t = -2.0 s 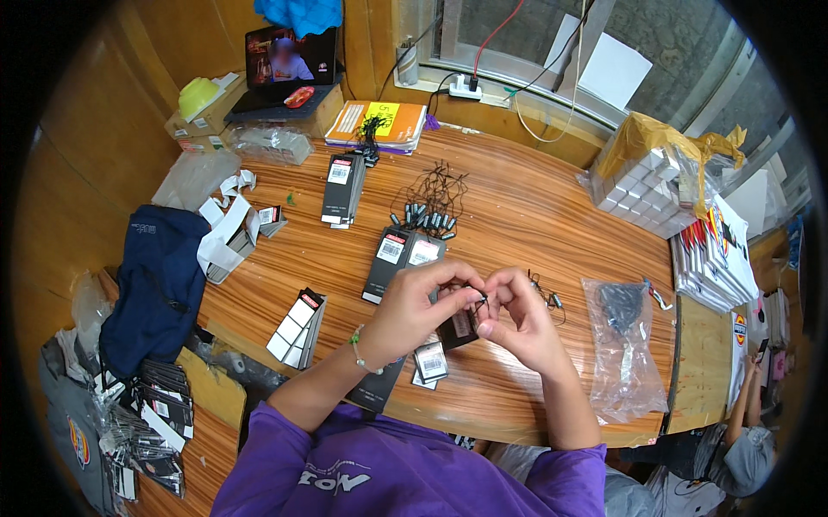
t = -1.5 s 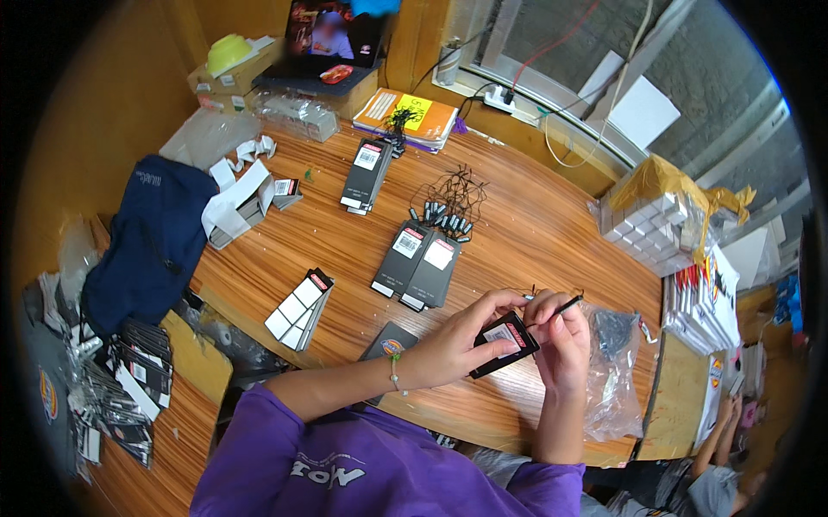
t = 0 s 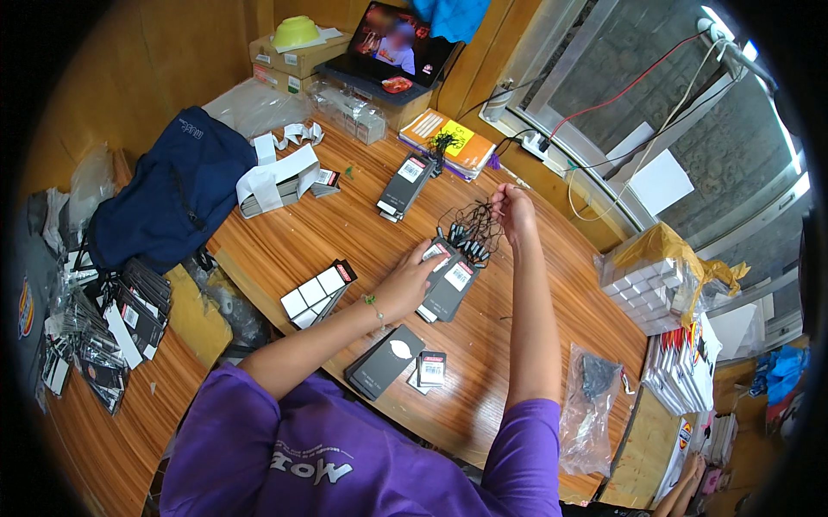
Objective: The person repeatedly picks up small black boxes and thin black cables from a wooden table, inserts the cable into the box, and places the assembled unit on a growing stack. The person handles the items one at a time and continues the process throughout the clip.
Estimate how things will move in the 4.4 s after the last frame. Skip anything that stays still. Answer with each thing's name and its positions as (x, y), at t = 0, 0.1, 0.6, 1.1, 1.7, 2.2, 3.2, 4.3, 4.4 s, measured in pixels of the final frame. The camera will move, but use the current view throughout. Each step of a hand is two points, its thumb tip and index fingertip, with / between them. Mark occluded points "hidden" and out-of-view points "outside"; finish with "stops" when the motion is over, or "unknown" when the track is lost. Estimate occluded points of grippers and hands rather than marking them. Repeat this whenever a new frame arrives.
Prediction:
black hang tag set with barcode: (431, 262) (432, 261) (431, 265) (449, 266) stops
black logo hang tag: (384, 362) (384, 362) (384, 362) (394, 356) (417, 350) (447, 342) (513, 370) (504, 322) (504, 321)
small barcode tag: (432, 368) (432, 368) (432, 368) (430, 364) (439, 356) (443, 341) (509, 373) (498, 320) (498, 319)
black cord with plastic seal: hidden hidden hidden (530, 325) (530, 325) (528, 330) (536, 333) (492, 356) (493, 355)
left hand: (428, 281)/(444, 254) (426, 282)/(444, 256) (425, 304)/(438, 266) (395, 358)/(412, 321) (411, 339)/(419, 323) (428, 332)/(435, 321) (508, 362)/(514, 359) (487, 314)/(496, 304) (487, 314)/(496, 304)
right hand: (509, 185)/(499, 186) (507, 187)/(500, 186) (477, 312)/(478, 301) (438, 378)/(441, 350) (448, 355)/(462, 356) (530, 332)/(539, 328) (555, 313)/(561, 308) (509, 327)/(517, 321) (508, 327)/(516, 320)

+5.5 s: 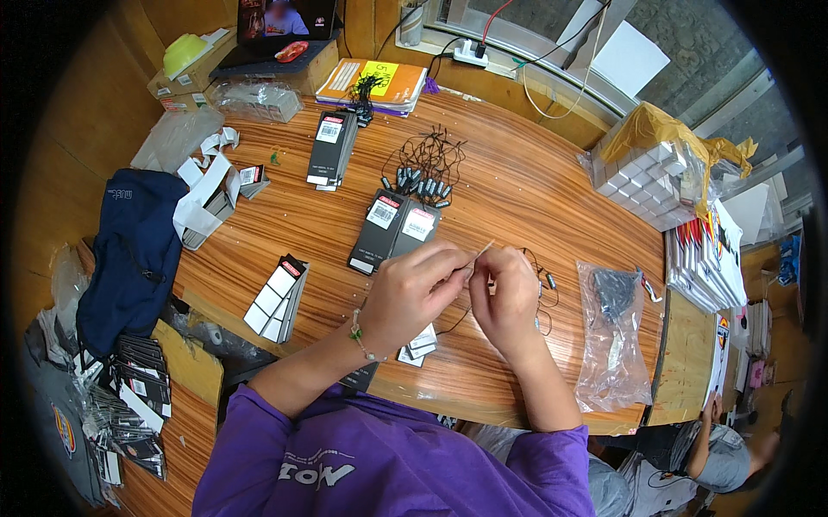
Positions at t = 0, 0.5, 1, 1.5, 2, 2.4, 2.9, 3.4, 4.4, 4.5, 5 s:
black logo hang tag: (474, 262) (466, 268) (452, 244) (508, 284) (495, 281) (540, 280) (476, 288) (475, 294) (475, 308) (475, 297) (494, 285)
small barcode tag: hidden hidden hidden hidden hidden hidden hidden hidden hidden (479, 296) (492, 281)
black cord with plastic seal: (463, 314) (479, 292) (471, 274) (535, 278) (513, 290) (520, 289) (487, 298) (491, 264) (491, 276) (483, 281) (473, 281)
long tag with white labels: (274, 295) (274, 295) (274, 295) (274, 295) (274, 295) (271, 294) (381, 286) (457, 301) (456, 296) hidden hidden
left hand: (459, 272)/(467, 254) (455, 266)/(462, 254) (455, 280)/(466, 276) (411, 281)/(415, 256) (288, 286)/(292, 251) (282, 278)/(283, 250) (386, 268)/(378, 256) (473, 281)/(469, 267) (458, 286)/(469, 276) (455, 286)/(464, 275) (475, 298)/(465, 274)
right hand: (478, 266)/(483, 254) (476, 262)/(484, 247) (481, 268)/(480, 266) (590, 251)/(584, 245) (575, 254)/(577, 246) (563, 255)/(565, 246) (491, 278)/(486, 268) (493, 272)/(503, 261) (574, 237)/(563, 235) (579, 241)/(568, 237) (581, 245)/(568, 243)

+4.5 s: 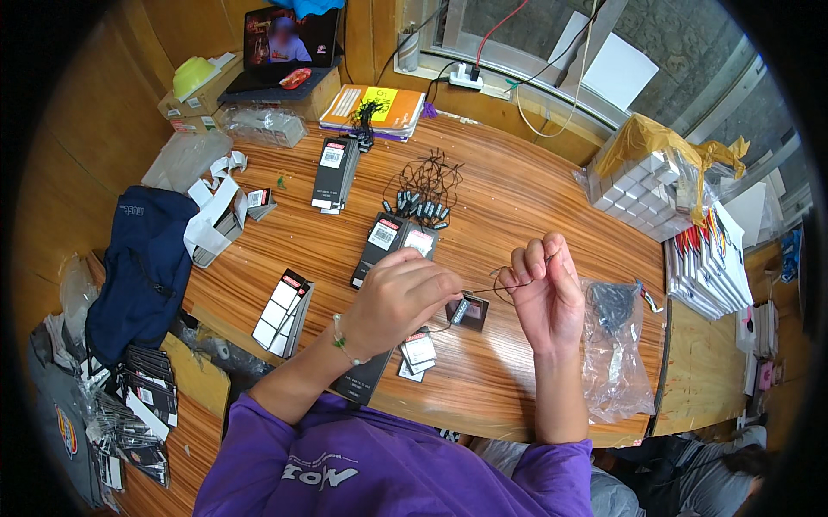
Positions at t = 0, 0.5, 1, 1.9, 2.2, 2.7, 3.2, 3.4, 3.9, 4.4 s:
black logo hang tag: (468, 311) (486, 300) (452, 307) (441, 336) (446, 345) (471, 315) (395, 242) (383, 241) (383, 247) (375, 251)
small barcode tag: (472, 310) (484, 296) hidden hidden (447, 335) (478, 308) (402, 227) (391, 223) (391, 231) (385, 233)
black cord with plastic seal: (474, 296) (464, 296) (463, 292) (461, 315) (467, 293) (508, 251) (456, 196) (437, 178) (427, 182) (420, 189)
left hand: (449, 302)/(457, 291) (469, 313)/(459, 290) (460, 290)/(447, 281) (464, 310)/(456, 304) (465, 284)/(458, 268) (469, 310)/(469, 260) (394, 227)/(399, 198) (385, 226)/(389, 199) (388, 228)/(382, 199) (382, 352)/(388, 311)
right hand: (565, 254)/(555, 252) (567, 258)/(555, 257) (475, 297)/(479, 278) (461, 321)/(470, 306) (445, 314)/(443, 322) (514, 266)/(481, 290) (517, 163)/(504, 164) (489, 129)/(472, 129) (444, 130)/(435, 139) (437, 166)/(436, 160)

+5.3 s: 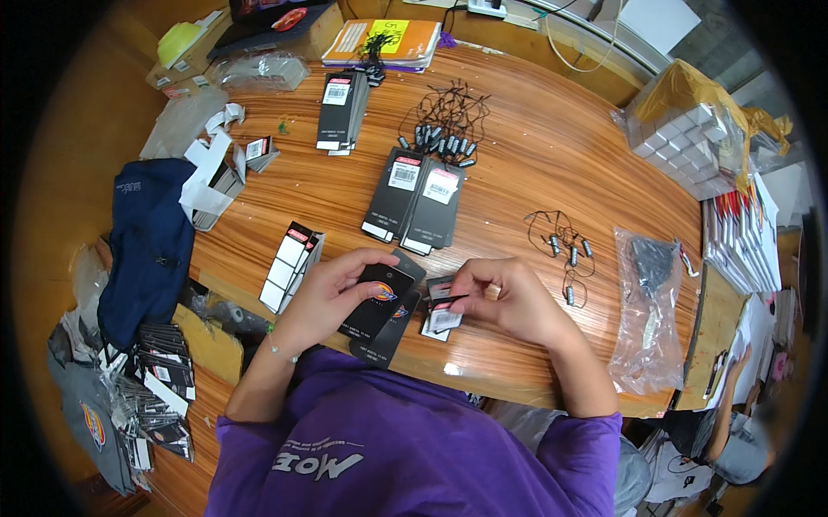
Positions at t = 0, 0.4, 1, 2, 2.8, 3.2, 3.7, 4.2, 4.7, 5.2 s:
black logo hang tag: (375, 300) (411, 296) (430, 294) (492, 308) (482, 236) (496, 244) (496, 248) (485, 252) (491, 250) (489, 274)
small barcode tag: (445, 313) (420, 288) (434, 288) (501, 306) (487, 232) (497, 242) hidden hidden hidden (499, 268)
black cord with plastic seal: (554, 242) (554, 242) (544, 235) (529, 263) (509, 263) (507, 264) (500, 271) (499, 249) (516, 247) (519, 247)
left hand: (383, 294)/(392, 262) (410, 282)/(415, 260) (421, 285)/(432, 272) (498, 295)/(506, 283) (479, 242)/(470, 225) (490, 255)/(484, 243) (483, 256)/(479, 251) (481, 257)/(480, 247) (487, 259)/(485, 248) (491, 271)/(487, 261)
right hand: (455, 307)/(460, 296) (520, 243)/(529, 234) (547, 243)/(558, 239) (617, 204)/(616, 192) (510, 253)/(520, 256) (510, 251)/(519, 255) (504, 246)/(509, 256) (501, 253)/(508, 249) (503, 247)/(523, 240) (499, 258)/(512, 251)

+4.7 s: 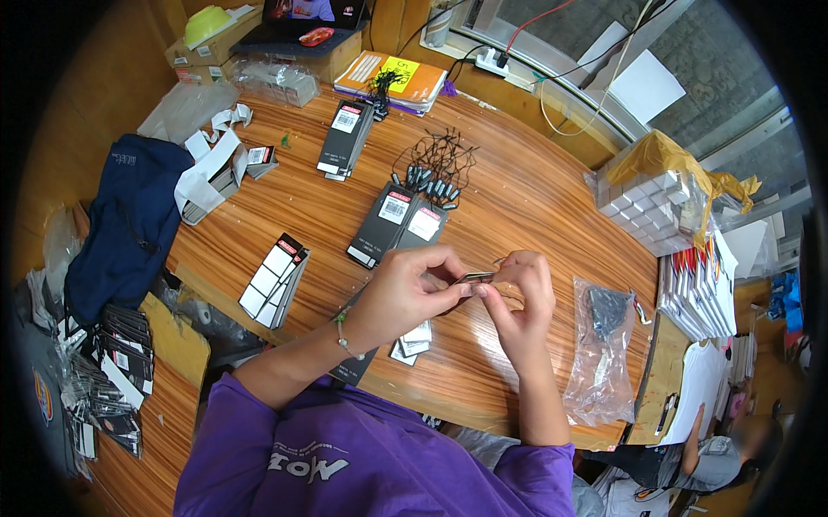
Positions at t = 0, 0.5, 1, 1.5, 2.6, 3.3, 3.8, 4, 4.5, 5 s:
black logo hang tag: (468, 283) (464, 304) (454, 297) (486, 300) (442, 327) (431, 302) (442, 320) (460, 315) (510, 313) (420, 263)
small barcode tag: hidden (473, 300) (465, 292) hidden (447, 319) (435, 291) (447, 312) (463, 310) hidden hidden
black cord with plastic seal: (492, 282) (493, 283) (495, 283) (490, 301) hidden (478, 293) (504, 284) (511, 286) (548, 278) (448, 255)
long tag with white labels: (270, 277) (270, 277) (270, 277) (270, 277) (270, 277) (270, 277) (270, 277) (270, 277) (268, 280) (333, 257)
left hand: (463, 291)/(463, 281) (465, 301)/(463, 293) (466, 289)/(465, 278) (465, 300)/(477, 292) (439, 316)/(441, 299) (430, 283)/(430, 270) (442, 307)/(442, 292) (430, 310)/(439, 292) (290, 267)/(291, 234) (338, 244)/(343, 210)
right hand: (479, 282)/(496, 278) (474, 291)/(485, 286) (479, 281)/(488, 268) (498, 283)/(493, 287) (484, 302)/(458, 297) (490, 294)/(478, 274) (538, 297)/(548, 277) (559, 297)/(555, 285) (612, 261)/(615, 229) (453, 266)/(457, 247)

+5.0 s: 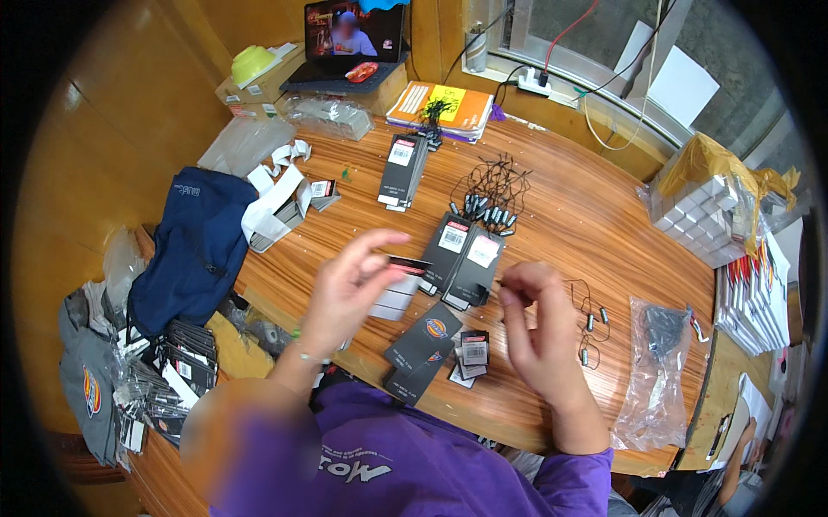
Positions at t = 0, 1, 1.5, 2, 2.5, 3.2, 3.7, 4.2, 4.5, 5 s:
black logo hang tag: (474, 292) (495, 315) (499, 313) (504, 310) (528, 312) (490, 290) (482, 287) (484, 296) (489, 312) (478, 313)
black cord with plastic seal: (499, 284) (502, 284) (527, 274) (528, 278) (535, 255) (516, 263) (504, 273) (494, 277) (497, 277) (492, 300)
long tag with white labels: (395, 287) (478, 292) (457, 274) (482, 265) (507, 255) (503, 266) hidden hidden hidden hidden
left hand: (399, 274)/(402, 243) (492, 301)/(489, 286) (496, 309)/(497, 295) (491, 292)/(495, 285) (518, 322)/(512, 283) (481, 269)/(483, 257) (493, 281)/(482, 272) (491, 281)/(481, 275) (492, 281)/(484, 275) (491, 301)/(485, 295)
right hand: (505, 294)/(507, 276) (504, 285)/(505, 255) (561, 234)/(553, 240) (600, 239)/(584, 242) (580, 237)/(567, 237) (604, 235)/(597, 232) (535, 257)/(525, 250) (502, 280)/(506, 264) (503, 279)/(510, 262) (494, 298)/(504, 280)

